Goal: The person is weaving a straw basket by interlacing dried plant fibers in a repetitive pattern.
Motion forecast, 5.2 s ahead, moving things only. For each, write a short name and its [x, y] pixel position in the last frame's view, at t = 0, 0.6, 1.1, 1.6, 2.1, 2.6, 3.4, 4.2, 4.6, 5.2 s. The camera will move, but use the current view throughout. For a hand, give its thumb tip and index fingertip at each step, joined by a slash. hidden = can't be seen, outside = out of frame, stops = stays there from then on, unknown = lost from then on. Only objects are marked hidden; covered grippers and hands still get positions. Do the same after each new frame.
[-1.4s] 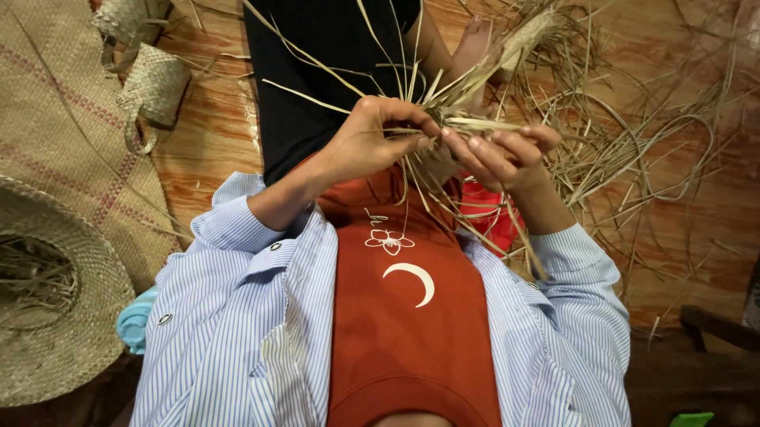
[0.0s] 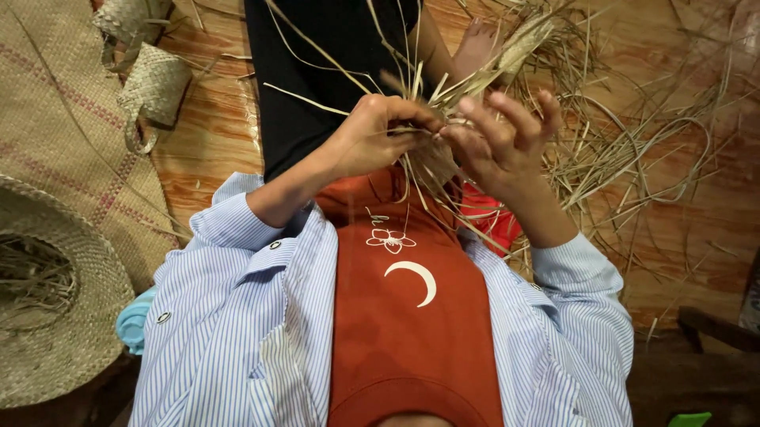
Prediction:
left hand: [419, 138]/[434, 131] [426, 140]/[433, 133] [421, 131]/[423, 128] [423, 131]/[421, 129] [421, 128]/[420, 129] [426, 139]/[427, 134] [421, 136]/[423, 128] [419, 135]/[428, 128] [434, 139]/[446, 120] [414, 136]/[429, 126]
right hand: [445, 125]/[448, 122] [441, 142]/[451, 150] [475, 152]/[483, 164] [455, 165]/[445, 152] [435, 144]/[433, 137] [436, 134]/[437, 127] [420, 181]/[437, 152] [448, 147]/[449, 135] [446, 136]/[439, 122] [465, 133]/[450, 127]

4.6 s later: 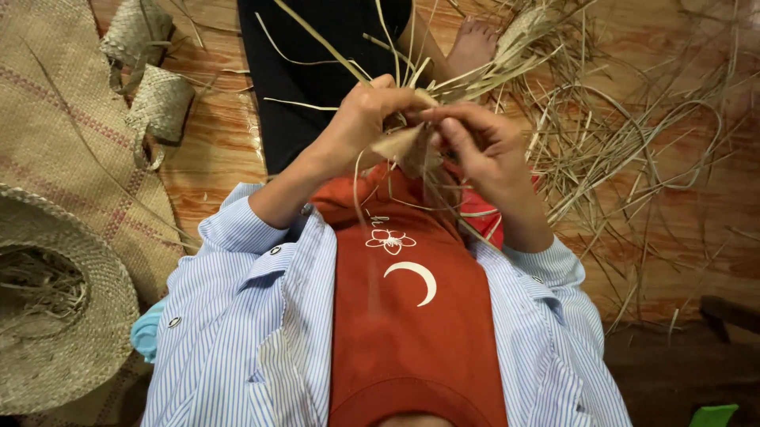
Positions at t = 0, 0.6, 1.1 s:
left hand: [424, 135]/[435, 115] [405, 133]/[418, 123] [409, 128]/[417, 119]
right hand: [435, 131]/[427, 117] [453, 127]/[438, 122] [429, 138]/[429, 121]

